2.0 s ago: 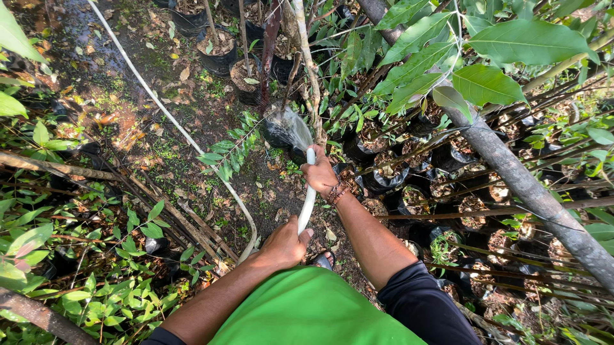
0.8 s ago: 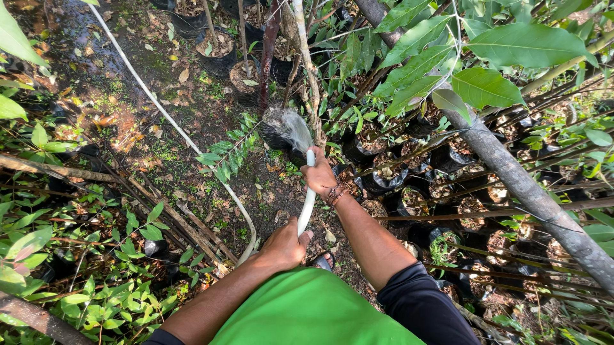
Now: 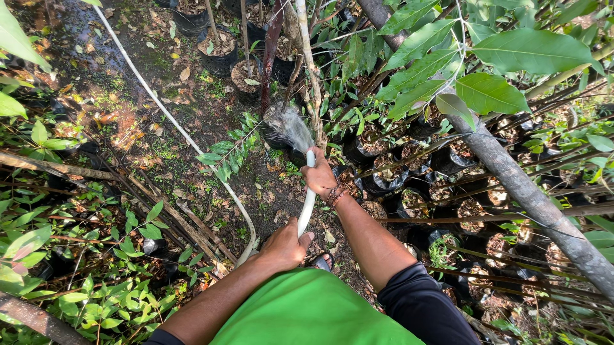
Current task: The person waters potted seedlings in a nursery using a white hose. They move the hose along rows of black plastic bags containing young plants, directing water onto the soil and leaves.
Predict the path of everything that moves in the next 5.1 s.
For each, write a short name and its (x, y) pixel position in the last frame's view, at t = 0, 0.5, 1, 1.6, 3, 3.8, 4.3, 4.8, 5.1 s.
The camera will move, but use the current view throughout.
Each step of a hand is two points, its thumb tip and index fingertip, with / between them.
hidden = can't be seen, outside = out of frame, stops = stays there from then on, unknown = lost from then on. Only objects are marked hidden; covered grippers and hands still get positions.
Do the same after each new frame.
white garden hose: (309, 202) (309, 202) (308, 200) (308, 203) (311, 204) (326, 203) (330, 203) (328, 199) (324, 198)
left hand: (311, 235)/(297, 229) (312, 237)/(297, 229) (308, 236)/(291, 225) (309, 238)/(294, 227) (314, 240)/(299, 233) (322, 242)/(310, 235) (324, 239)/(313, 233) (324, 232)/(313, 226) (320, 230)/(310, 224)
right hand: (302, 170)/(309, 150) (302, 171)/(308, 151) (300, 170)/(305, 151) (301, 175)/(305, 155) (302, 175)/(307, 154) (325, 171)/(332, 150) (327, 170)/(334, 148) (327, 165)/(334, 145) (323, 164)/(332, 142)

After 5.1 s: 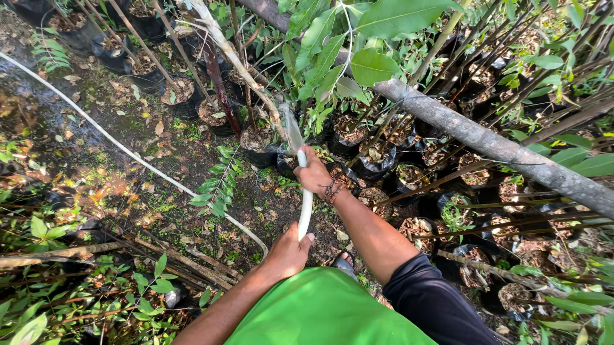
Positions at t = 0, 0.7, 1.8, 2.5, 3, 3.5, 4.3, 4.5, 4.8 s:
white garden hose: (307, 203) (307, 201) (305, 204) (307, 201) (314, 205) (345, 227) (417, 261) (436, 272) (459, 278)
left hand: (311, 236)/(301, 233) (311, 234)/(301, 232) (310, 237)/(299, 236) (309, 235)/(299, 234) (313, 237)/(304, 239) (332, 247)/(322, 243) (393, 275)/(386, 265) (410, 284)/(400, 276) (441, 293)/(426, 286)
right hand: (297, 172)/(300, 148) (296, 169)/(301, 146) (296, 174)/(300, 150) (297, 171)/(301, 149) (308, 172)/(316, 154) (358, 196)/(376, 182) (442, 241)/(466, 236) (464, 253)/(488, 250) (483, 258)/(506, 254)

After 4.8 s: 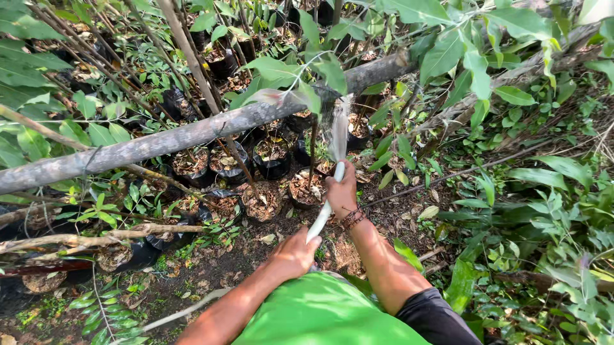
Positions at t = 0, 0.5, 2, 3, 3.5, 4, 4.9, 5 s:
white garden hose: (325, 212) (334, 204) (312, 213) (316, 205) (315, 203) (323, 189) (328, 194) (328, 194)
left hand: (318, 239)/(311, 242) (327, 229)/(318, 229) (302, 239)/(295, 243) (307, 233)/(299, 235) (307, 229)/(300, 231) (309, 221)/(302, 216) (311, 231)/(308, 216) (311, 229)/(308, 215)
right hand: (329, 180)/(339, 161) (337, 174)/(347, 156) (317, 181)/(327, 162) (320, 172)/(332, 153) (319, 169)/(331, 150) (325, 157)/(336, 137) (332, 162)/(343, 144) (332, 163)/(343, 144)

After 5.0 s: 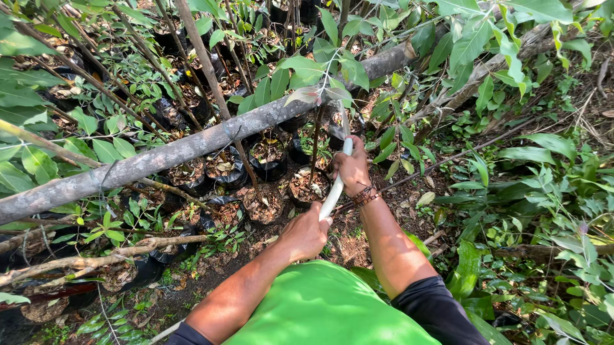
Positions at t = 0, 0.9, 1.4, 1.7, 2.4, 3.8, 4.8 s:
white garden hose: (337, 189) (324, 192) (321, 196) (321, 196) (318, 198) (326, 201) (325, 202)
left hand: (325, 225)/(319, 211) (314, 225)/(308, 220) (310, 223)/(304, 220) (308, 224)/(304, 221) (308, 224)/(304, 221) (318, 232)/(307, 225) (319, 231)/(310, 228)
right hand: (336, 158)/(345, 139) (328, 161)/(339, 142) (330, 164)/(340, 153) (329, 165)/(339, 152) (328, 165)/(340, 151) (329, 164)/(343, 142) (332, 165)/(345, 144)

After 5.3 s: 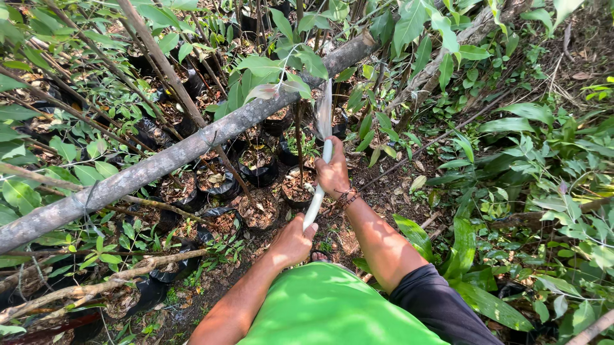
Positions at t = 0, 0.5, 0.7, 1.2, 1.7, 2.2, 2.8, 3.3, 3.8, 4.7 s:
white garden hose: (318, 197) (320, 196) (320, 197) (319, 194) (328, 189) stops
left hand: (314, 227)/(305, 226) (315, 226)/(308, 229) (315, 228)/(307, 229) (316, 224)/(307, 224) (323, 224)/(316, 222) (320, 223)/(312, 216) (319, 226)/(311, 216) stops

